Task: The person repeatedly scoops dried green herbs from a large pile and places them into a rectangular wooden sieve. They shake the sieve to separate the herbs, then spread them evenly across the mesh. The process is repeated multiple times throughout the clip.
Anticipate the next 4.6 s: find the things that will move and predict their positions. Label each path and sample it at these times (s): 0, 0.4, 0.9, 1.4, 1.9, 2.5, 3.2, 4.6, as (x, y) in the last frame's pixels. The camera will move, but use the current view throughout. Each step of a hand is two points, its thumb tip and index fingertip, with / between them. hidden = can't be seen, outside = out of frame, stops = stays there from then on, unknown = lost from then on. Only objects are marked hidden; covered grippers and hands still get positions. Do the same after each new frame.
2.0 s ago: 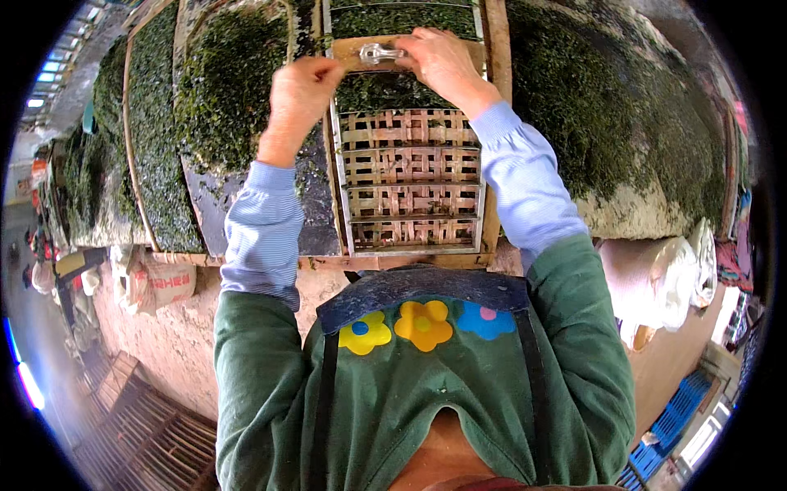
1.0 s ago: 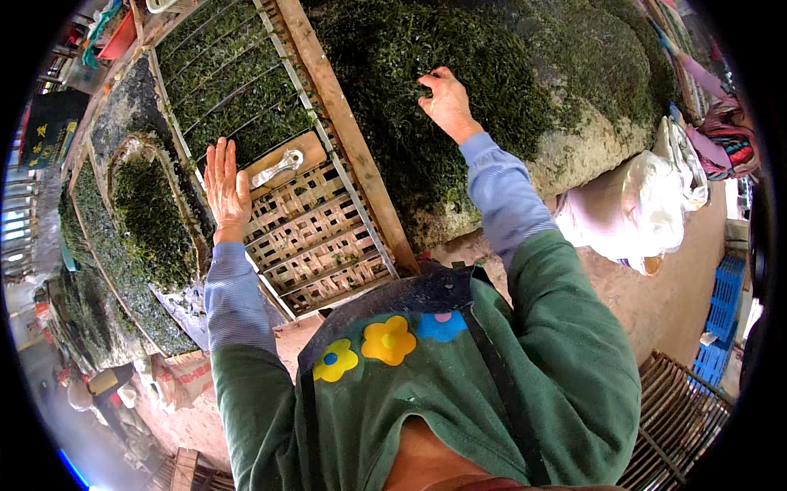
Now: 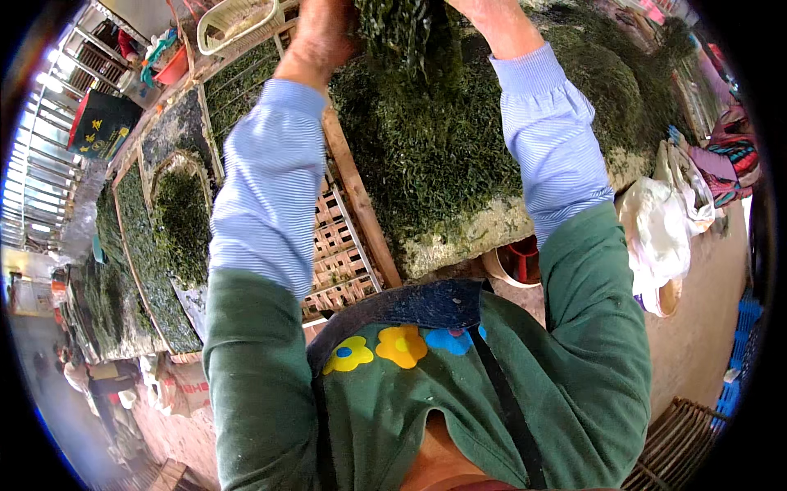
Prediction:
bunch of green herb strands: (406, 37) (436, 115) (425, 86) (394, 4) (426, 57) (383, 36) (405, 134) (286, 222)
left hand: outside (425, 120)/(428, 125) (384, 60)/(404, 77) outside outside/(397, 10) outside (354, 88)/(372, 99) (266, 234)/(266, 223)
right hand: outside (444, 77)/(447, 56) (434, 143)/(426, 129) (421, 163)/(424, 147) (379, 126)/(378, 102) (456, 132)/(469, 99) (401, 102)/(407, 102) (383, 150)/(380, 153)

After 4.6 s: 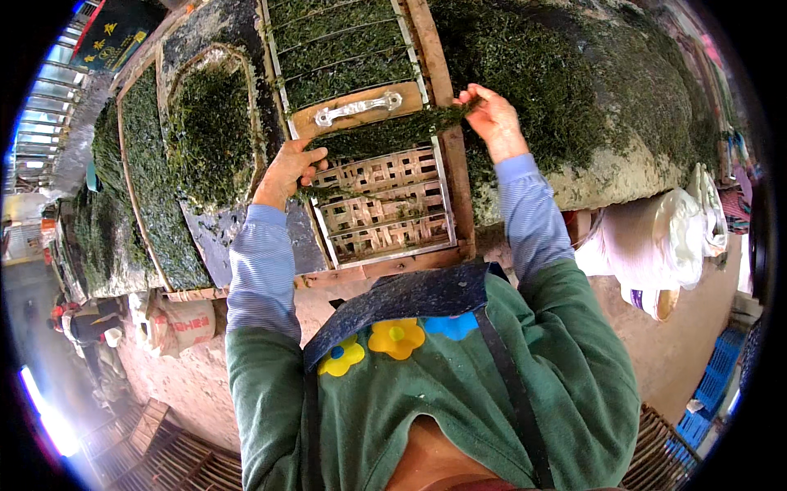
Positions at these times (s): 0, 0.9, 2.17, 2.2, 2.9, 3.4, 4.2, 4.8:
bunch of green herb strands: (384, 134) (297, 162) (342, 156) stops
left hand: (324, 150)/(319, 138) (210, 186)/(211, 176) (343, 176)/(334, 152) (342, 178)/(333, 152) (330, 167)/(323, 147) (314, 156)/(310, 147) (424, 152)/(416, 120) (407, 148)/(401, 134)
right hand: (476, 85)/(473, 87) (379, 132)/(383, 132) (240, 112)/(239, 99) (243, 119)/(241, 105) (404, 128)/(416, 108) (408, 156)/(408, 139) (436, 125)/(432, 103) (406, 138)/(410, 124)

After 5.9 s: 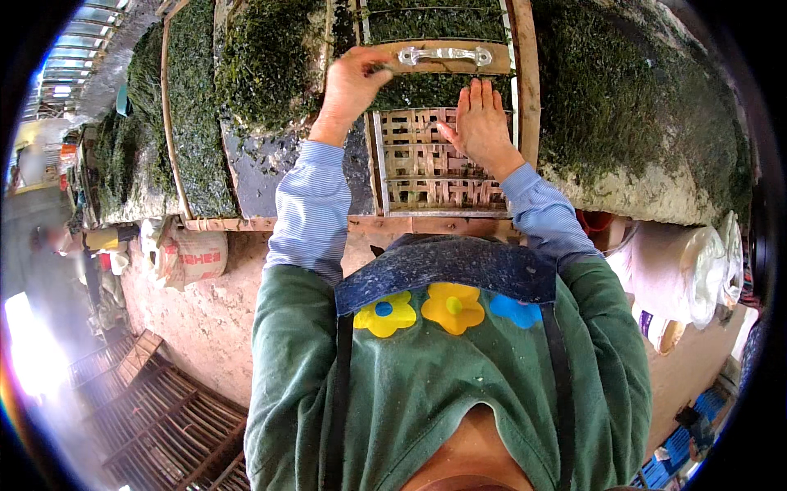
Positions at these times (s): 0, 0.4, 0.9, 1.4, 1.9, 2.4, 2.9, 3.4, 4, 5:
wooden press board with metal handle: (443, 56) (443, 56) (443, 56) (443, 56) (443, 56) (443, 56) (443, 56) (443, 56) (444, 57) (496, 92)
left hand: (382, 73)/(381, 59) (358, 115)/(357, 79) (354, 97)/(362, 78) (461, 95)/(467, 84) (390, 94)/(386, 90) (406, 120)/(418, 90) (361, 106)/(353, 83) (381, 127)/(378, 100) (375, 81)/(370, 67) (413, 90)/(406, 55)
right hand: (444, 120)/(468, 87) (401, 133)/(392, 97) (391, 136)/(383, 103) (393, 134)/(383, 109) (411, 119)/(411, 110) (497, 60)/(489, 50) (482, 116)/(487, 106) (421, 117)/(421, 94) (449, 57)/(451, 49) (533, 118)/(541, 95)

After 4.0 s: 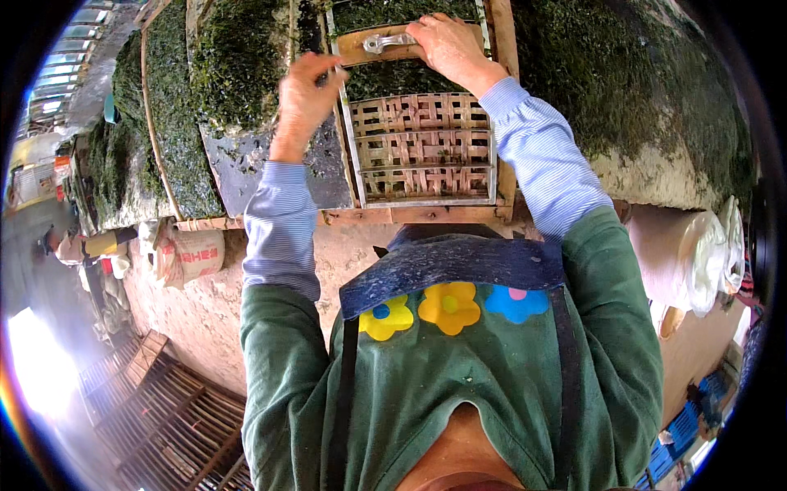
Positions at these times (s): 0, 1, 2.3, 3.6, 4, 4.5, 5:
wooden press board with metal handle: (407, 43) (421, 78) stops
left hand: (339, 75)/(334, 61) (379, 79)/(372, 44) unknown
right hand: (414, 42)/(416, 33) (513, 98)/(521, 74) unknown

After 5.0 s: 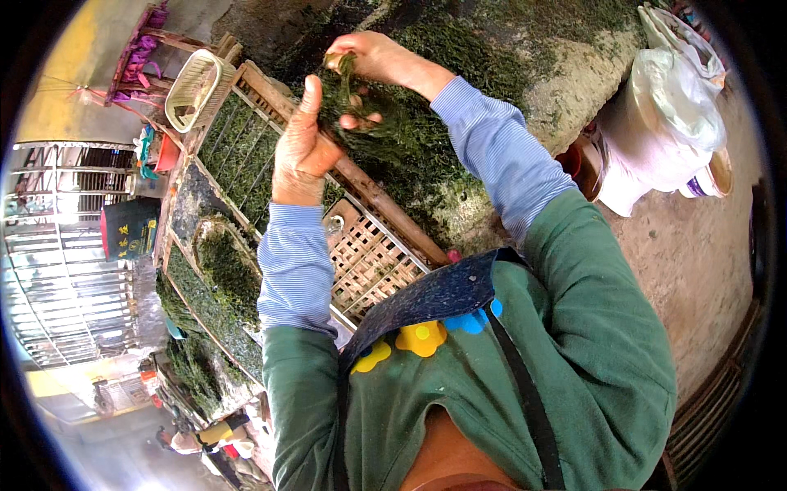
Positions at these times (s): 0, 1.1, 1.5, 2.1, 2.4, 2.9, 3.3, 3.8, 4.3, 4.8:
bunch of green herb strands: (357, 110) (413, 137) (413, 166) (341, 249) (325, 269) (295, 297) (310, 297) stops
left hand: (318, 77)/(342, 74) (354, 101)/(353, 110) (384, 141)/(413, 140) (349, 258)/(342, 248) (337, 266)/(332, 257) (303, 300)/(306, 293) (307, 295)/(304, 286) (351, 287)/(343, 273) (331, 292)/(335, 274) (342, 286)/(333, 272)
right hand: (341, 66)/(331, 61) (458, 154)/(457, 150) (435, 169)/(413, 179) (394, 157)/(392, 164) (404, 167)/(419, 165) (349, 243)/(360, 239) (351, 256)/(355, 243) (275, 302)/(265, 312) (268, 295)/(266, 289) (340, 251)/(338, 239)

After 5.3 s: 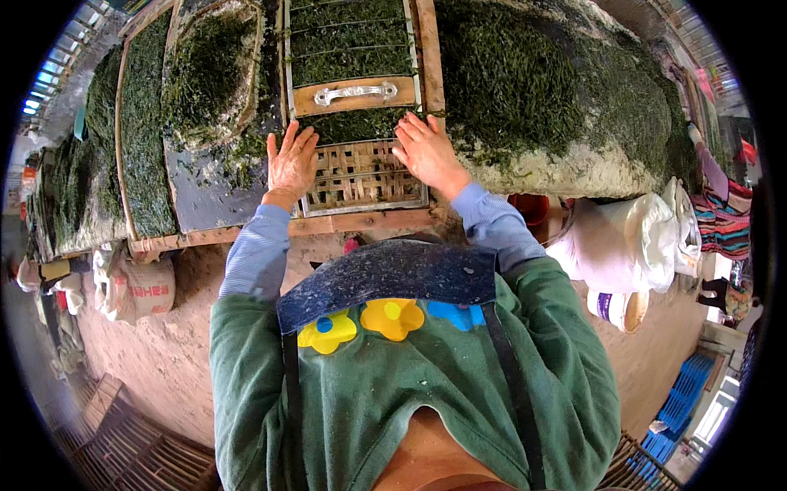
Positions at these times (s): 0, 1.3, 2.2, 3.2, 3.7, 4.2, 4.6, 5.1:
left hand: (312, 154)/(312, 136) (355, 142)/(342, 124) (274, 106)/(256, 88) (339, 132)/(340, 116) (315, 151)/(309, 134) (304, 153)/(297, 143) (313, 130)/(320, 119) (324, 141)/(315, 133)
right hand: (398, 145)/(403, 131) (373, 143)/(380, 126) (319, 165)/(320, 147) (334, 164)/(321, 139) (321, 142)/(316, 130) (347, 149)/(343, 133) (342, 138)/(334, 126) (374, 144)/(376, 127)

